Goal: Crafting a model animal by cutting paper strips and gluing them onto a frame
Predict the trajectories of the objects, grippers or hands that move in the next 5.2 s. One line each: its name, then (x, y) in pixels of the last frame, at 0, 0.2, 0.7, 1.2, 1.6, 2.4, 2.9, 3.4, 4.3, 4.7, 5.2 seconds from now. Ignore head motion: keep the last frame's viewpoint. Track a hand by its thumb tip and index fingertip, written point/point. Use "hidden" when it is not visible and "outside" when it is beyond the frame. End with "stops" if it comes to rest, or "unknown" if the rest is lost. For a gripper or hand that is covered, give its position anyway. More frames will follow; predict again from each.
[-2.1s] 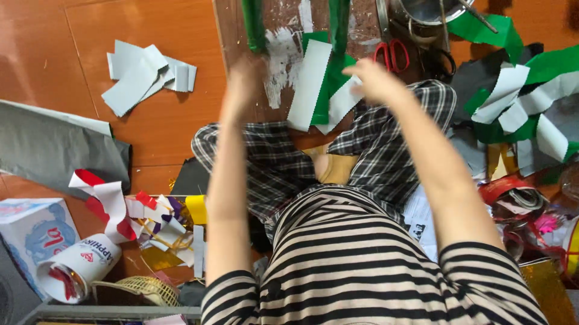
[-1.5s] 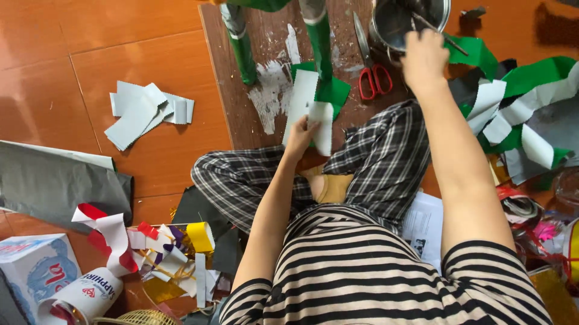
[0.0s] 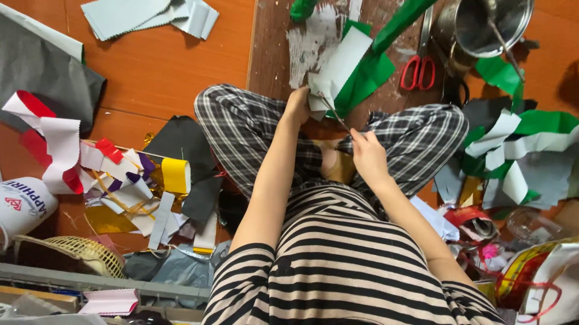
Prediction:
green paper strip with white back: (319, 93) (318, 84) (321, 78) (324, 100) (332, 92) (405, 80) outside hidden hidden hidden hidden
thin glue brush: (336, 114) (348, 101) (332, 130) (343, 92) (366, 84) hidden hidden hidden hidden hidden hidden
left hand: (308, 86)/(310, 88) (307, 83)/(305, 84) (312, 82)/(307, 83) (316, 105)/(311, 107) (324, 87)/(324, 82) (372, 74)/(387, 78) (475, 72)/(498, 63) unknown
right hand: (355, 138)/(352, 127) (361, 134)/(359, 117) (350, 157)/(344, 144) (356, 124)/(347, 106) (376, 121)/(371, 105) (414, 114)/(418, 106) outside unknown

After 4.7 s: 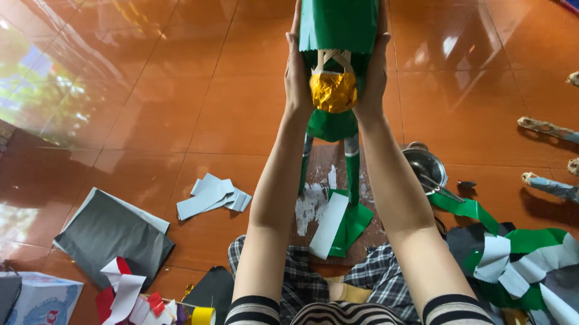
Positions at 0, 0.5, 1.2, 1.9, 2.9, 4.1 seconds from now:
green paper strip with white back: (329, 226) (329, 226) (313, 217) (310, 209) (307, 222) (304, 231)
thin glue brush: hidden hidden (414, 179) (409, 180) (395, 209) (316, 224)
right hand: (385, 41)/(375, 9) (384, 138)/(392, 137) (408, 195)/(410, 190) (367, 232)/(365, 221) (410, 233)/(404, 227) (332, 249)/(326, 240)

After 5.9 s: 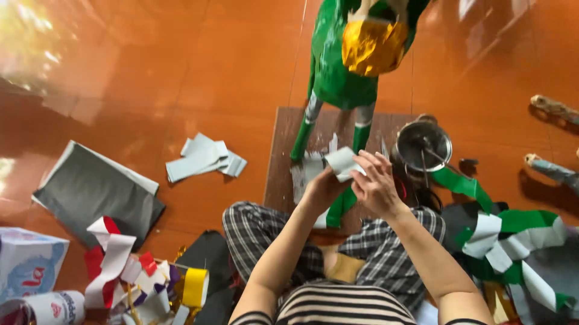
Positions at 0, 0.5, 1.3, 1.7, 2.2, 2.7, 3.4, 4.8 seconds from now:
green paper strip with white back: (344, 162) (385, 117) outside (396, 5) outside hidden hidden hidden
green paper strip with white back: (325, 186) (325, 186) (325, 186) (325, 186) (325, 186) (325, 186) (317, 184) (309, 189)
thin glue brush: (424, 167) (424, 167) (424, 167) (424, 167) (424, 167) (424, 167) (424, 167) (324, 179)
left hand: (330, 168)/(337, 160) (318, 121)/(323, 112) outside outside (322, 12)/outside (289, 61)/(289, 44) (318, 212)/(302, 204) (306, 213)/(305, 208)
right hand: (354, 174)/(350, 170) (445, 100)/(430, 107) outside outside (427, 13)/outside (396, 113)/(395, 88) (363, 183)/(360, 186) (340, 199)/(337, 196)

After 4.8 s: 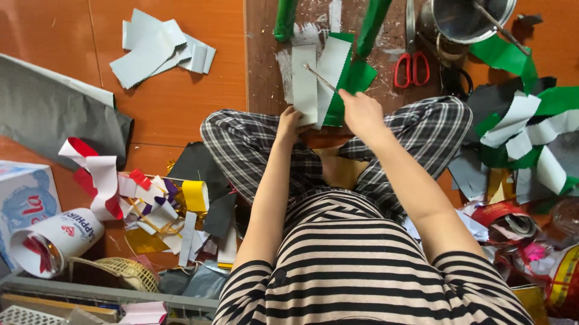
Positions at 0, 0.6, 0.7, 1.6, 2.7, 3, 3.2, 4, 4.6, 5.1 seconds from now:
green paper strip with white back: (305, 83) (299, 74) (298, 77) (300, 87) (341, 106) (362, 63) outside outside outside outside
thin glue brush: (323, 79) (317, 128) (330, 127) (315, 73) (504, 108) stops
left hand: (303, 114)/(301, 106) (311, 98)/(304, 96) (295, 96)/(295, 101) (297, 112)/(301, 113) (321, 104)/(345, 106) (284, 41)/(289, 13) outside outside outside outside
right hand: (345, 100)/(341, 95) (344, 149)/(338, 142) (357, 147)/(350, 141) (333, 101)/(325, 83) (354, 101)/(354, 100) (410, 87)/(415, 84) outside outside outside outside

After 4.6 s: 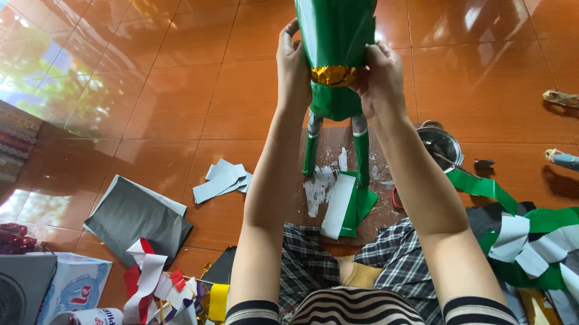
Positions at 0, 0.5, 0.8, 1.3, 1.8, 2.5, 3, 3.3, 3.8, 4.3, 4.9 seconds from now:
green paper model animal: (336, 77) (336, 77) (336, 77) (336, 77) (336, 77) (336, 77) (336, 77) (336, 77) (336, 77) (320, 90) (317, 92)
green paper strip with white back: (335, 47) (331, 51) (329, 47) (328, 58) (328, 50) (328, 55) (335, 47) (332, 57) (333, 51) (319, 72) (314, 74)
left hand: (309, 34)/(299, 19) (308, 41)/(306, 31) (286, 40)/(295, 24) (282, 38)/(306, 29) (282, 66)/(296, 56) (341, 103)/(344, 69) (302, 105)/(317, 91) (283, 44)/(298, 23) (272, 44)/(288, 31) (285, 33)/(288, 13) (277, 60)/(276, 37)
right hand: (365, 44)/(357, 44) (350, 42)/(349, 33) (373, 49)/(376, 20) (348, 61)/(361, 36) (373, 62)/(369, 31) (365, 61)/(368, 28) (389, 55)/(385, 26) (384, 41)/(362, 14) (403, 46)/(387, 17) (327, 66)/(341, 40) (326, 76)/(346, 49)

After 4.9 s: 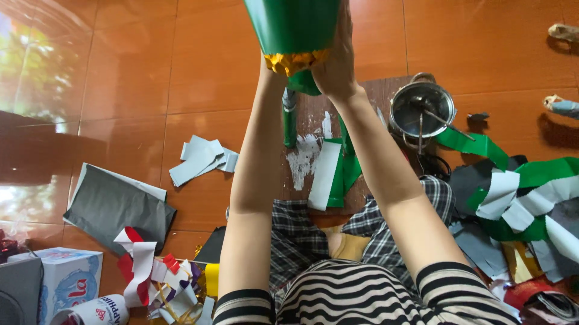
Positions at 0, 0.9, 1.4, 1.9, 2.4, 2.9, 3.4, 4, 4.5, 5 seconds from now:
green paper model animal: (299, 59) (289, 63) (293, 52) (286, 91) (274, 128) (251, 159) stops
green paper strip with white back: (294, 34) (278, 34) (287, 5) hidden hidden hidden hidden hidden hidden hidden
left hand: (247, 22)/outside (346, 118)/(326, 108) (344, 120)/(326, 110) (248, 142)/(242, 130) (158, 225)/(161, 228) (210, 311)/(205, 310) (213, 262)/(204, 263) outside outside outside
right hand: (308, 37)/(329, 1) (342, 114)/(345, 92) (354, 72)/(342, 58) (341, 169)/(340, 156) (321, 141)/(321, 142) (328, 159)/(318, 164) (331, 171)/(327, 171) (329, 172)/(325, 172) (325, 171)/(322, 172) (324, 171)/(321, 171)

